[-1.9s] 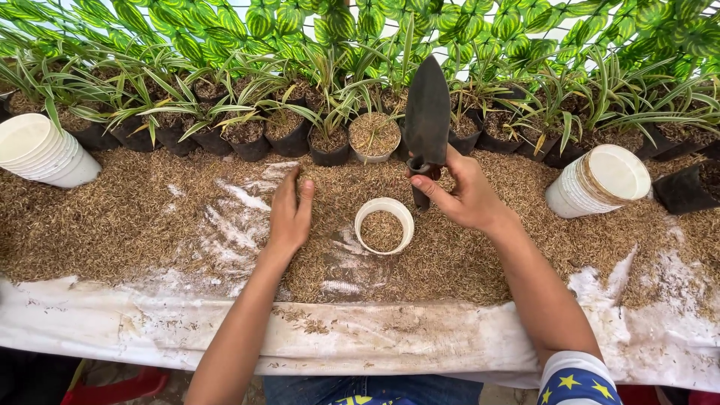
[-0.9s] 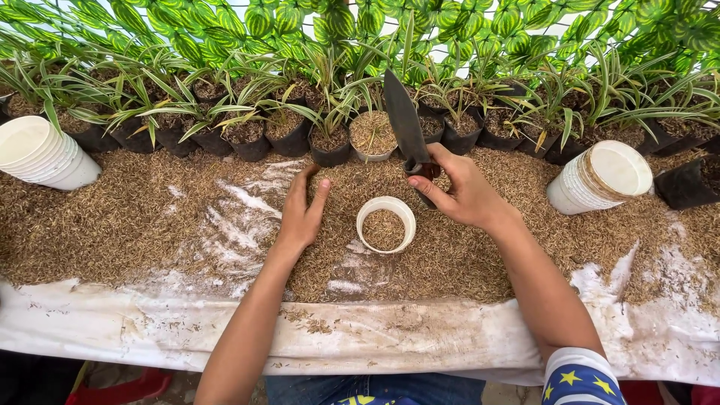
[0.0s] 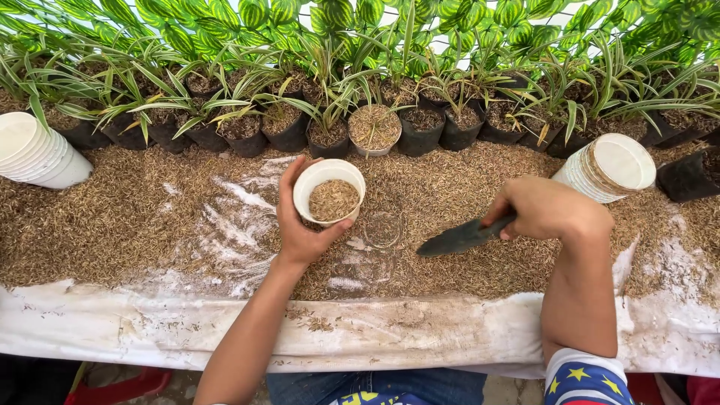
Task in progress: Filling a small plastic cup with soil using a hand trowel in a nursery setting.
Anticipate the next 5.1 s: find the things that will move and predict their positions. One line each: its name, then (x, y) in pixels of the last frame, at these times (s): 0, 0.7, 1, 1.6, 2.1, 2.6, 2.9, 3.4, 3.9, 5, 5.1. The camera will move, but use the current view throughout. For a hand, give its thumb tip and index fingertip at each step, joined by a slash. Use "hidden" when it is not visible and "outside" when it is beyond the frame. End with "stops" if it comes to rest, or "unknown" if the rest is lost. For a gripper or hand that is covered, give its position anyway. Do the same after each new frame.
small white plastic cup with soil: (330, 194) (324, 225) (361, 255) (400, 284) (397, 287) (397, 282) (398, 277) (387, 235) (389, 232) (380, 217) (379, 221)
black hand trowel: (467, 235) (389, 238) (389, 205) (386, 216) (414, 226) (402, 224) (380, 223) (452, 183) (416, 209) (419, 155) (414, 171)
left hand: (349, 221)/(301, 158) (339, 274)/(305, 185) (365, 301)/(361, 218) (390, 318)/(414, 257) (387, 327)/(413, 256) (387, 321)/(410, 251) (388, 318)/(412, 245) (395, 276)/(386, 202) (400, 267)/(381, 191) (385, 254)/(364, 186) (382, 256)/(364, 185)
right hand: (507, 237)/(483, 225) (422, 250)/(415, 245) (423, 224)/(413, 217) (421, 222)/(403, 215) (444, 239)/(438, 235) (436, 234)/(430, 225) (401, 235)/(397, 219) (478, 187)/(472, 170) (442, 204)/(430, 190) (396, 201)/(388, 177) (393, 206)/(386, 179)

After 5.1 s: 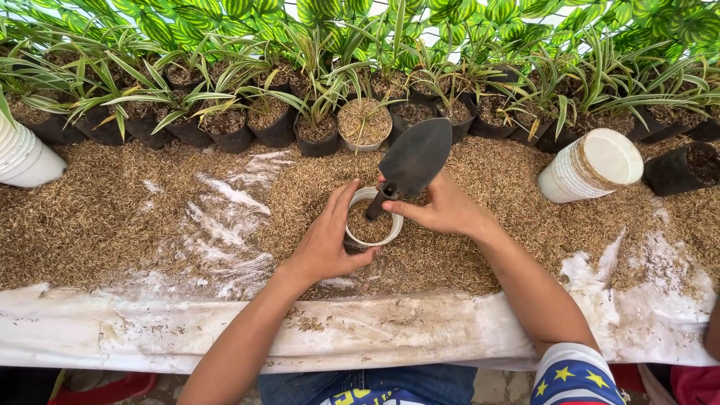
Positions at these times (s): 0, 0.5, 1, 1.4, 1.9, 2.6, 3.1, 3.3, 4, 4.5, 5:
black hand trowel: (409, 166) (389, 181) (404, 164) (400, 173) (393, 171) (392, 167) (391, 165) stops
right hand: (388, 203)/(381, 175) (371, 220)/(365, 203) (377, 200)/(390, 182) (374, 209)/(374, 191) (379, 205)/(381, 190) (361, 195)/(384, 191) (360, 194)/(365, 188) (360, 196)/(364, 184) (369, 192)/(381, 189) (368, 194)/(384, 189) (368, 190)/(372, 186)

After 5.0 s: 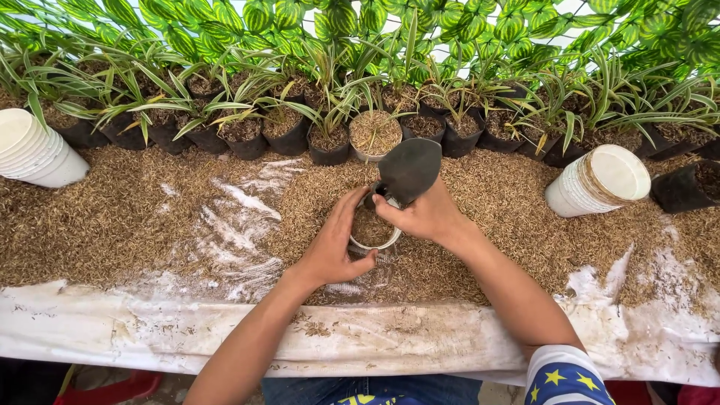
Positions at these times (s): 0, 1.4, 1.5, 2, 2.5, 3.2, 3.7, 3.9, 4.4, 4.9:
black hand trowel: (405, 174) (389, 183) (394, 183) (386, 185) (392, 188) (397, 187) (402, 187) (396, 181) (409, 183) (404, 188)
right hand: (378, 201)/(382, 196) (365, 205)/(376, 201) (359, 204)/(372, 194) (354, 207)/(364, 200) (359, 220)/(361, 205) (383, 224)/(382, 202) (377, 215)/(379, 197) (381, 217)/(383, 201) (386, 216)/(382, 191) (382, 221)/(381, 200)

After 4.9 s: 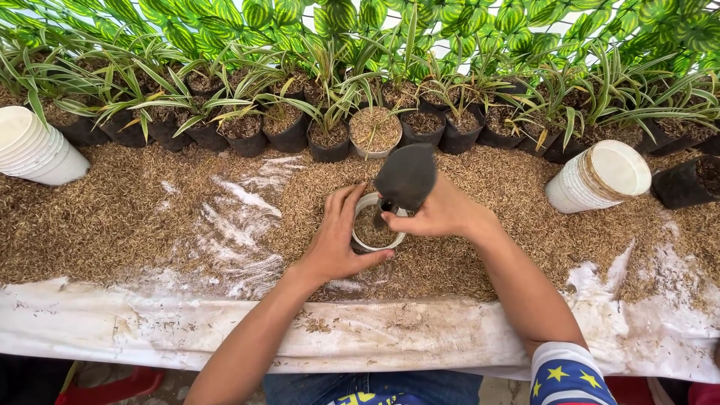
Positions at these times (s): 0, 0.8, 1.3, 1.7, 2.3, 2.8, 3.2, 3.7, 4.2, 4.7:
black hand trowel: (403, 183) (405, 176) (390, 180) (390, 192) (416, 178) (399, 173) (390, 174) (395, 186) (392, 178) (400, 179)
left hand: (390, 255)/(368, 185) (396, 255)/(372, 187) (397, 255)/(371, 191) (394, 254)/(367, 184) (390, 261)/(382, 198) (396, 259)/(374, 194) stops
right hand: (381, 218)/(380, 196) (375, 213)/(379, 204) (368, 210)/(372, 199) (377, 227)/(369, 213) (391, 211)/(396, 192) (375, 205)/(392, 198) (365, 204)/(370, 194) (364, 211)/(370, 193) (365, 199)/(379, 198) (368, 203)/(390, 200)

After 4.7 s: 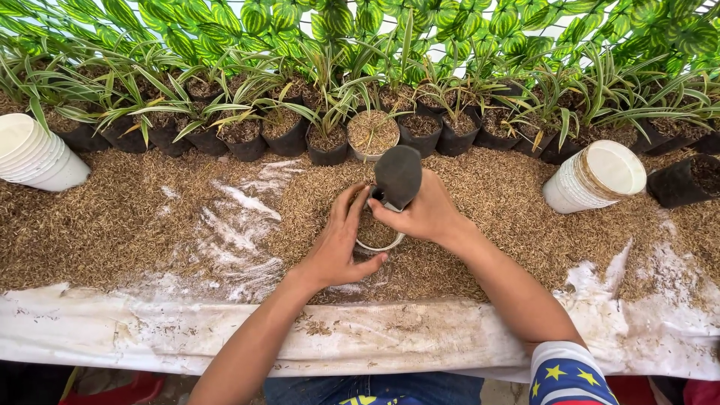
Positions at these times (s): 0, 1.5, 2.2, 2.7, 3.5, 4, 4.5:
small white plastic cup with soil: (378, 225) (382, 226) (385, 255) (393, 282) stops
black hand trowel: (397, 180) (406, 170) (396, 159) (403, 212) (414, 201) (403, 202) (426, 221)
left hand: (388, 260)/(371, 190) (393, 260)/(374, 196) (386, 296)/(394, 224) (379, 322)/(407, 249) (377, 329)/(402, 258) stops
right hand: (367, 204)/(388, 200) (383, 200)/(395, 197) (426, 176)/(421, 154) (429, 224)/(431, 221) (439, 220)/(439, 207) (426, 220)/(426, 211) (451, 228)/(450, 221)

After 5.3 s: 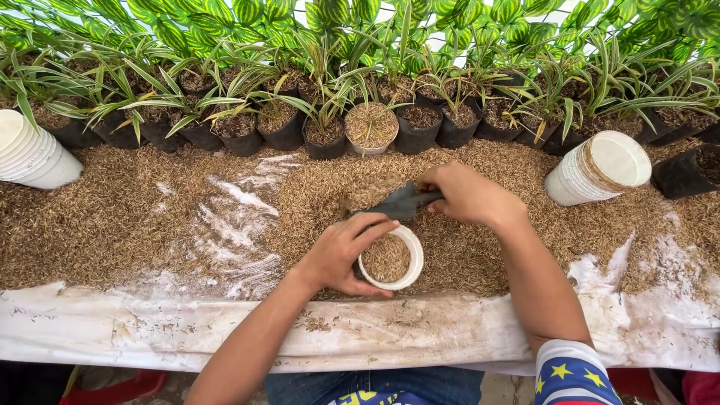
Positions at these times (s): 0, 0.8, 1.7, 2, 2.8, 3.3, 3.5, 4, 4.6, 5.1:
small white plastic cup with soil: (390, 256) (385, 230) (381, 224) (378, 220) stops
black hand trowel: (401, 204) (417, 207) (421, 137) (402, 168) (404, 180) (403, 186) (408, 182) (397, 190) (401, 181) (397, 175)
left hand: (390, 298)/(399, 230) (393, 266)/(375, 190) (387, 259)/(371, 184) (382, 259)/(369, 186) (386, 259)/(369, 191) (387, 256)/(368, 190) (387, 258)/(368, 190) (389, 256)/(369, 184) (384, 251)/(369, 186) (382, 249)/(367, 184)
right hand: (432, 217)/(430, 207) (451, 195)/(441, 188) (400, 194)/(384, 170) (387, 211)/(375, 190) (382, 211)/(377, 188) (376, 220)/(371, 201) (383, 213)/(377, 198) (376, 215)/(370, 199) (384, 208)/(385, 195) (375, 201)/(388, 197)

